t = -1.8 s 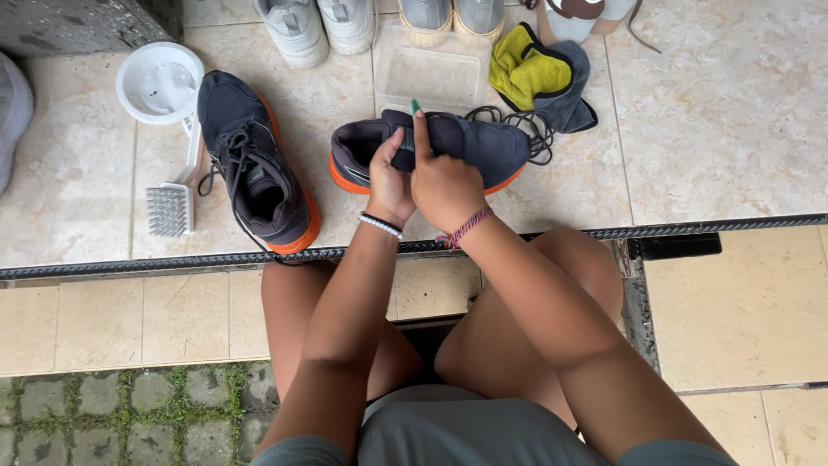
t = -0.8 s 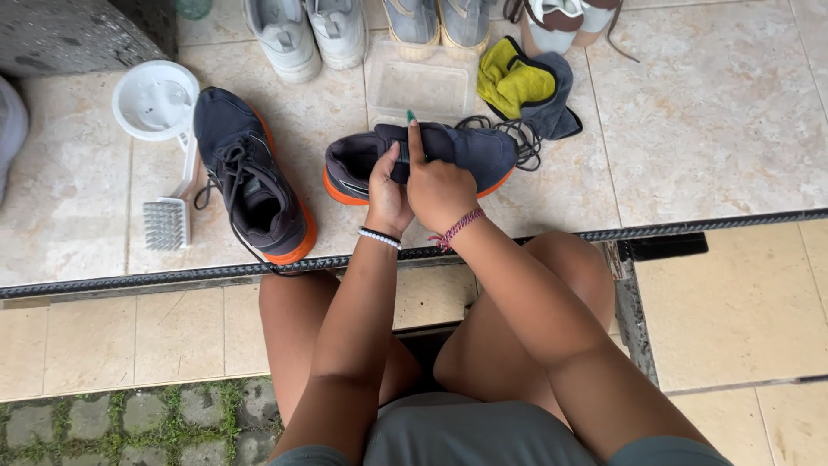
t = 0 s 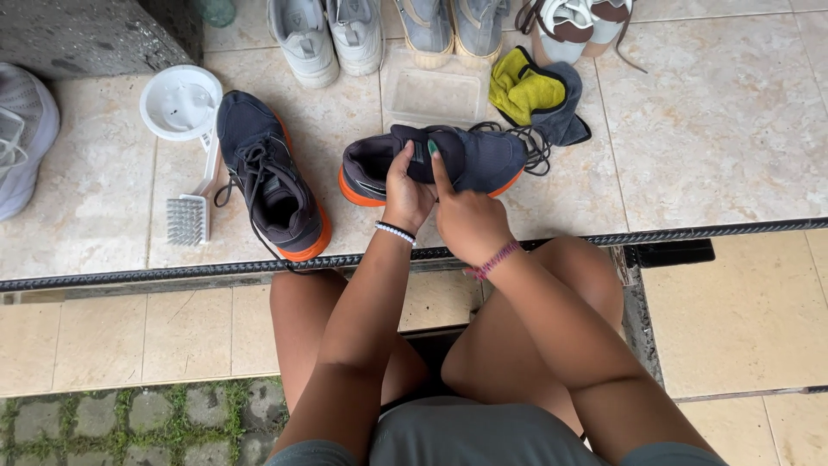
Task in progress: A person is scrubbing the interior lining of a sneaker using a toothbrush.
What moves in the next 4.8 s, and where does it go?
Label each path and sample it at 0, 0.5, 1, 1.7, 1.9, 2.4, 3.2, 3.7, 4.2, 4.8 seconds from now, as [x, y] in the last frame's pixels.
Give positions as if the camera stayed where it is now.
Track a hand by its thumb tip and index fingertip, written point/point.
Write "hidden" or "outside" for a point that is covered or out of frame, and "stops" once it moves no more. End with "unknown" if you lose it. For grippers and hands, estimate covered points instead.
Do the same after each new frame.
green toothbrush: [440, 168] [448, 140] [447, 146] [449, 155] [437, 178] [441, 173] [443, 148] [454, 155] [447, 164] [461, 164]
left hand: [414, 143]/[421, 136] [414, 139]/[424, 131] [412, 133]/[424, 128] [412, 129]/[417, 130] [411, 140]/[420, 135] [408, 140]/[427, 134] [401, 133]/[430, 131] [405, 132]/[431, 128] [401, 134]/[433, 127] [440, 148]/[444, 131]
right hand: [446, 207]/[437, 157] [452, 167]/[448, 127] [448, 180]/[448, 135] [455, 182]/[450, 140] [449, 209]/[438, 165] [448, 202]/[439, 153] [448, 173]/[441, 123] [458, 177]/[449, 130] [446, 176]/[456, 137] [461, 170]/[471, 141]

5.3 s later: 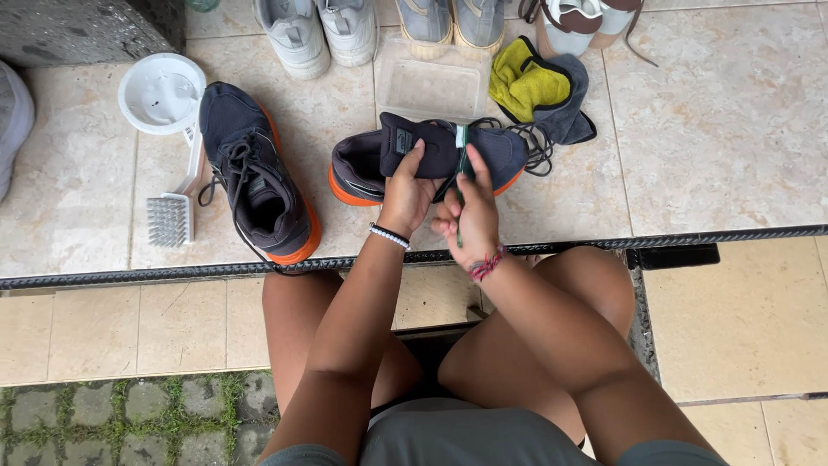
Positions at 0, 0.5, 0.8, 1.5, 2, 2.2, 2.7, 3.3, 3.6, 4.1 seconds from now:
green toothbrush: [461, 171] [464, 165] [447, 194] [467, 162] [465, 163] [460, 176] [460, 177] [446, 180] [460, 176] [449, 173]
left hand: [424, 141]/[427, 127] [421, 143]/[426, 132] [421, 142]/[429, 129] [420, 140]/[434, 131] [423, 140]/[433, 129] [420, 138]/[432, 129] [380, 132]/[437, 126] [384, 131]/[430, 124] [382, 137]/[426, 122] [389, 133]/[425, 121]
right hand: [462, 176]/[472, 146] [464, 169]/[474, 143] [448, 198]/[454, 170] [468, 165]/[479, 139] [464, 167]/[472, 139] [460, 184]/[467, 153] [458, 185]/[472, 156] [442, 197]/[453, 161] [458, 183]/[472, 153] [449, 184]/[461, 151]

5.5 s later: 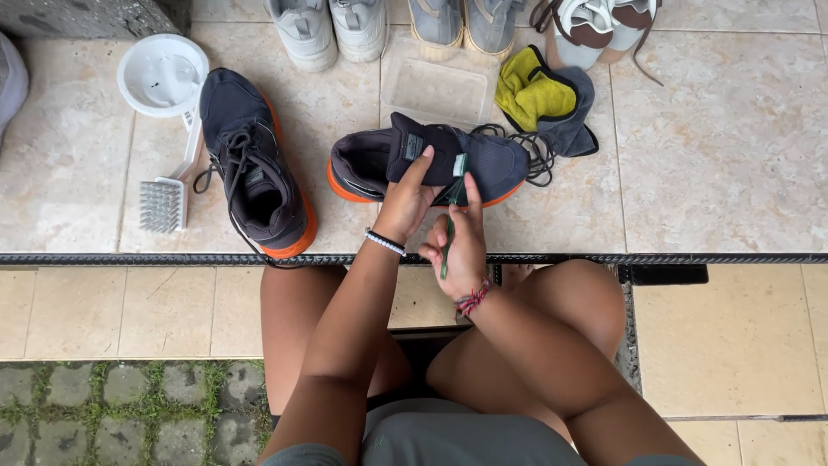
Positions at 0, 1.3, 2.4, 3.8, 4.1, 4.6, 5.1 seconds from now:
green toothbrush: [454, 199] [444, 189] [428, 176] [449, 118] [458, 116] [465, 127] [455, 173]
left hand: [432, 149]/[431, 134] [388, 135]/[434, 127] [390, 125]/[426, 117] [402, 118]/[433, 126] [401, 121]/[434, 127] [403, 121]/[440, 124] [378, 132]/[429, 119]
right hand: [453, 206]/[470, 175] [441, 203]/[459, 168] [426, 203]/[420, 155] [459, 129]/[449, 110] [470, 127]/[462, 119] [465, 138]/[467, 129] [469, 197]/[456, 161]

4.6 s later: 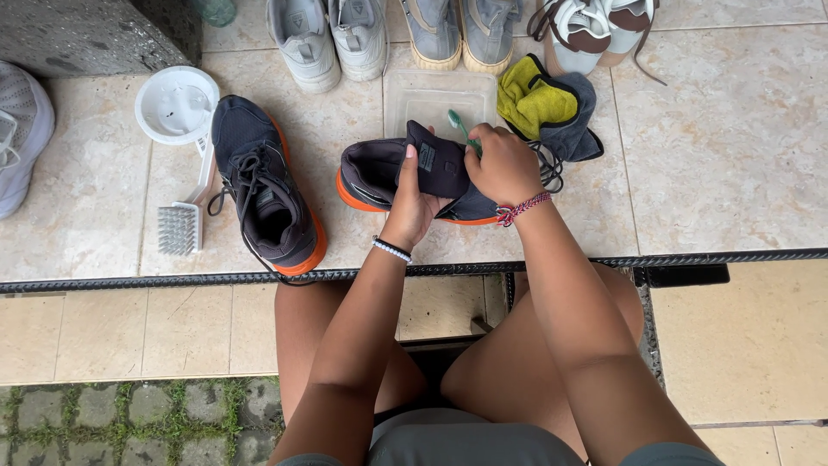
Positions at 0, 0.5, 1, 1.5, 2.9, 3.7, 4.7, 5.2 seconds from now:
green toothbrush: [470, 137] [461, 184] [446, 180] [421, 192] [471, 185] [461, 209] [462, 207] [454, 210]
left hand: [407, 136]/[445, 136] [384, 147]/[433, 131] [399, 147]/[443, 140] [413, 134]/[438, 133] [461, 161]/[446, 138] [449, 143]/[434, 136] [438, 151]/[438, 143] [438, 150]/[439, 142]
right hand: [470, 148]/[473, 138] [477, 207]/[462, 172] [449, 206]/[449, 161] [431, 220]/[419, 171] [466, 193]/[482, 165] [455, 221]/[472, 190] [456, 219]/[457, 195] [450, 224]/[449, 203]

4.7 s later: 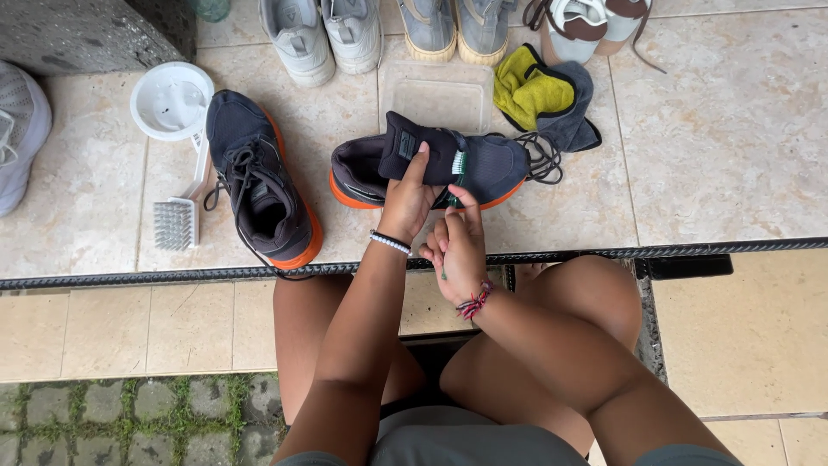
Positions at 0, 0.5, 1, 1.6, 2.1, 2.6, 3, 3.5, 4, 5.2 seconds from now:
green toothbrush: [453, 199] [445, 203] [441, 199] [423, 202] [428, 194] [449, 183] [436, 171] [415, 169] [434, 162] [411, 202]
left hand: [428, 143]/[429, 135] [428, 142]/[430, 135] [426, 139]/[434, 136] [372, 138]/[427, 126] [365, 129]/[441, 141] [388, 142]/[432, 136] [389, 143]/[430, 139] [400, 157]/[428, 150] [369, 148]/[424, 133] [376, 129]/[417, 130]
right hand: [447, 212]/[448, 187] [441, 217]/[440, 195] [439, 215]/[438, 193] [421, 225]/[430, 179] [428, 217]/[439, 170] [447, 200]/[461, 163] [436, 191]/[444, 149] [419, 190]/[429, 143] [434, 180]/[438, 138] [411, 226]/[419, 184]

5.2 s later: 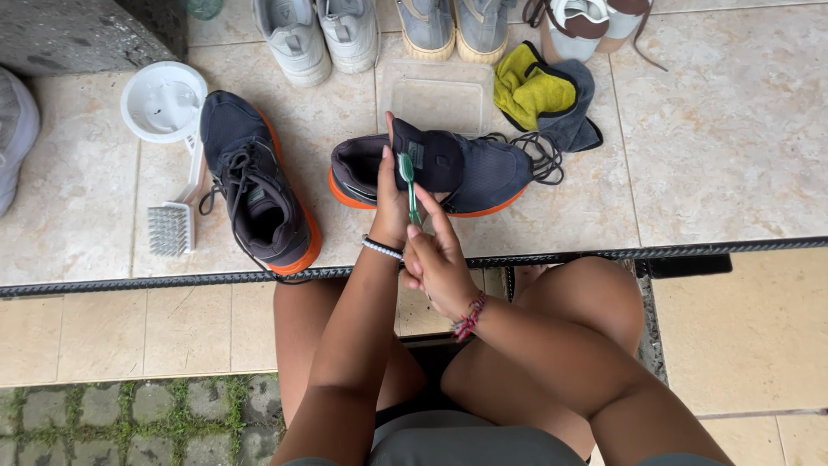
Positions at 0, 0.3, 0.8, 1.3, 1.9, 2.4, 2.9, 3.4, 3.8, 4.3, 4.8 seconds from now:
green toothbrush: [413, 206] [418, 175] [424, 162] [451, 140] [465, 133] [465, 126] [463, 130] [419, 192] [406, 178] [413, 163] [416, 180]
left hand: [376, 131]/[418, 132] [375, 131]/[413, 126] [381, 141]/[400, 122] [387, 166]/[389, 122] [396, 167]/[399, 121] [398, 160]/[399, 123] [404, 164]/[414, 118] [389, 142]/[403, 108] [388, 141]/[403, 108] [392, 142]/[410, 114] [390, 144]/[410, 116]
right hand: [413, 230]/[420, 187] [418, 197]/[428, 153] [428, 182]/[427, 145] [455, 176]/[453, 119] [472, 146]/[464, 130] [471, 148]/[468, 126] [474, 162]/[459, 114] [444, 230]/[417, 195] [423, 220]/[401, 174] [425, 206]/[407, 154] [431, 213]/[416, 166]

